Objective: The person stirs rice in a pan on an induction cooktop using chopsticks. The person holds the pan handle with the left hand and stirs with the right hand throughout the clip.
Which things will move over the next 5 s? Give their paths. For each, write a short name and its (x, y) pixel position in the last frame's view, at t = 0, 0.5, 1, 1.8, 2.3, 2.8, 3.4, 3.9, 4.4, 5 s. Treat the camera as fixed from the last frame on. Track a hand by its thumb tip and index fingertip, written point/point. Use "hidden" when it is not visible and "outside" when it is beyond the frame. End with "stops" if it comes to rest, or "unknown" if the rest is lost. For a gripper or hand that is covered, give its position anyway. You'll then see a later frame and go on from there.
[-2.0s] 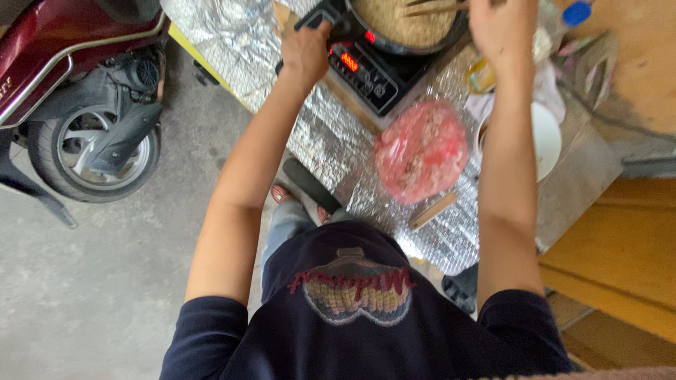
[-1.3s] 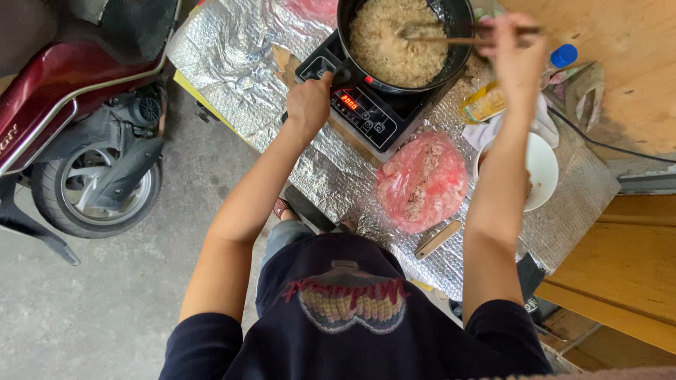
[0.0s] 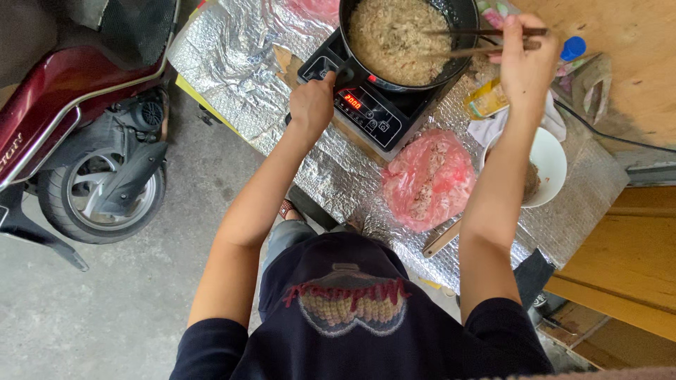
pair of wooden chopsticks: (484, 42) (438, 55) (445, 36) (464, 38) (430, 69) (463, 78) (485, 67) (454, 48) (416, 47) (453, 64)
left hand: (322, 92)/(327, 83) (323, 92)/(327, 83) (322, 91)/(328, 82) (327, 89)/(330, 84) (327, 90)/(334, 79) (327, 83)/(332, 78) (340, 90)/(331, 72) (329, 88)/(323, 71) (330, 81)/(326, 64) (327, 80)/(325, 63)
right hand: (513, 20)/(503, 29) (459, 33)/(454, 42) (451, 38)/(452, 38) (472, 48)/(470, 48) (446, 77)/(443, 78) (480, 75)/(476, 80) (504, 65)/(502, 69) (473, 51)/(474, 53) (444, 43)/(442, 49) (468, 60)/(467, 60)

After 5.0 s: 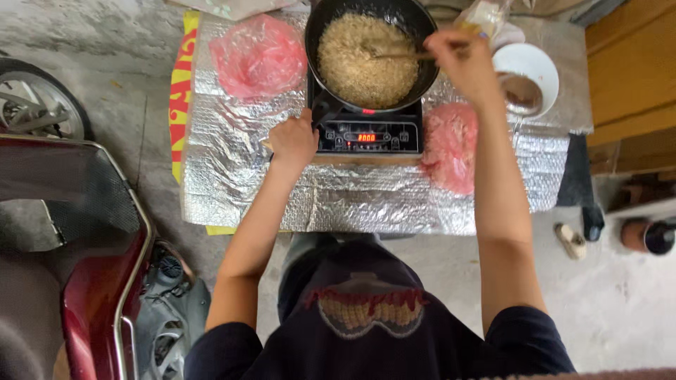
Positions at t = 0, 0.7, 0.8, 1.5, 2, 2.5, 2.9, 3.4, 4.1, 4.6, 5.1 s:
pair of wooden chopsticks: (420, 54) (364, 78) (365, 62) (391, 23) (423, 43) (413, 77) (434, 60) (406, 79) (415, 78) (363, 76) (383, 102)
right hand: (432, 44)/(429, 43) (379, 69)/(377, 73) (377, 57)/(378, 59) (419, 1)/(424, 4) (453, 20)/(454, 24) (435, 65)/(429, 68) (448, 61)/(447, 60) (430, 61)/(424, 67) (445, 79)/(438, 79) (374, 92)/(375, 86) (392, 111)/(394, 112)

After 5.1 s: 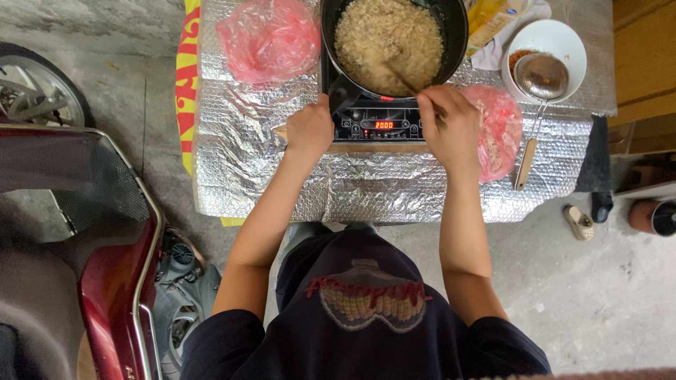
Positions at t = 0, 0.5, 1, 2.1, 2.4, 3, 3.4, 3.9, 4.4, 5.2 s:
pair of wooden chopsticks: (412, 87) (457, 32) (461, 16) (469, 37) (421, 50) (466, 55) (441, 43) (473, 20) (471, 22) (489, 42)
right hand: (422, 96)/(424, 97) (472, 27)/(471, 29) (488, 4)/(482, 8) (491, 17)/(488, 23) (456, 27)/(448, 33) (479, 31)/(477, 34) (475, 20)/(467, 26) (513, 10)/(504, 12) (513, 14)/(500, 19) (515, 20)/(509, 25)

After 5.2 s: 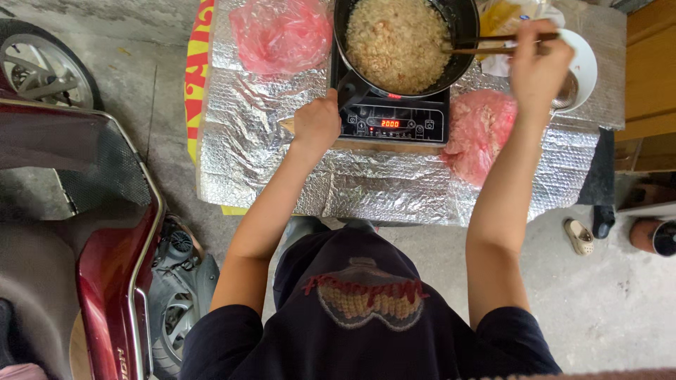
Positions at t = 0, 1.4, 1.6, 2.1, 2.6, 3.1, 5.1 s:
pair of wooden chopsticks: (499, 45) (465, 62) (503, 50) (434, 55) (454, 49) (415, 26) hidden
left hand: (334, 115)/(328, 104) (333, 115)/(328, 103) (333, 114)/(329, 104) (334, 113)/(328, 103) (333, 115)/(328, 105) (333, 114)/(328, 105) (345, 107)/(345, 102)
right hand: (526, 24)/(520, 28) (503, 36)/(493, 40) (518, 28)/(515, 36) (470, 39)/(462, 43) (480, 39)/(471, 43) (430, 31)/(427, 27) unknown

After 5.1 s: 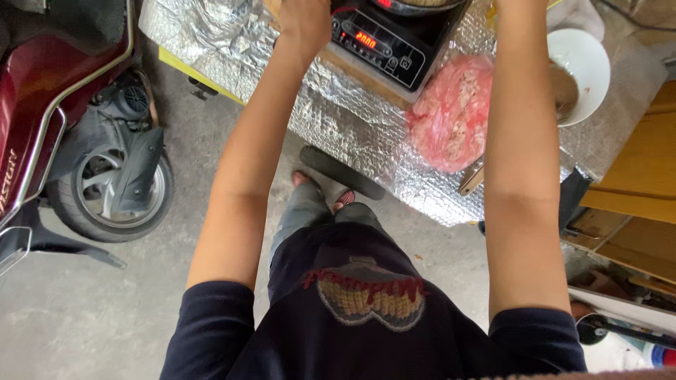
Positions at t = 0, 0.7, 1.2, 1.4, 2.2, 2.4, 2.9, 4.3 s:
left hand: (320, 10)/(323, 5) (318, 18)/(320, 7) (310, 22)/(312, 8) (312, 27)/(316, 10) (318, 33)/(318, 21) (321, 28)/(322, 19) (327, 33)/(326, 23) (323, 24)/(323, 14)

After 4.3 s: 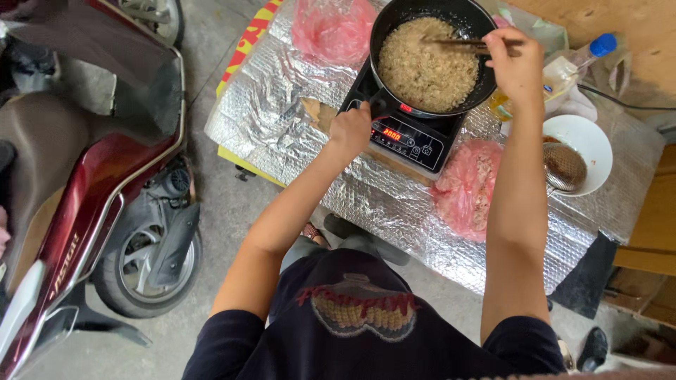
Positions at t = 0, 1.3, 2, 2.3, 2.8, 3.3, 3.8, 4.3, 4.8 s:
pair of wooden chopsticks: (473, 45) (502, 49) (515, 47) (503, 60) (520, 57) (466, 74) (495, 76) (491, 64) (509, 59)
right hand: (495, 35)/(488, 36) (542, 36)/(534, 40) (561, 32)/(558, 36) (535, 42)/(529, 45) (550, 47)/(551, 42) (501, 54)/(490, 59) (518, 71)/(514, 74) (517, 62)/(511, 64) (540, 55)/(534, 57)

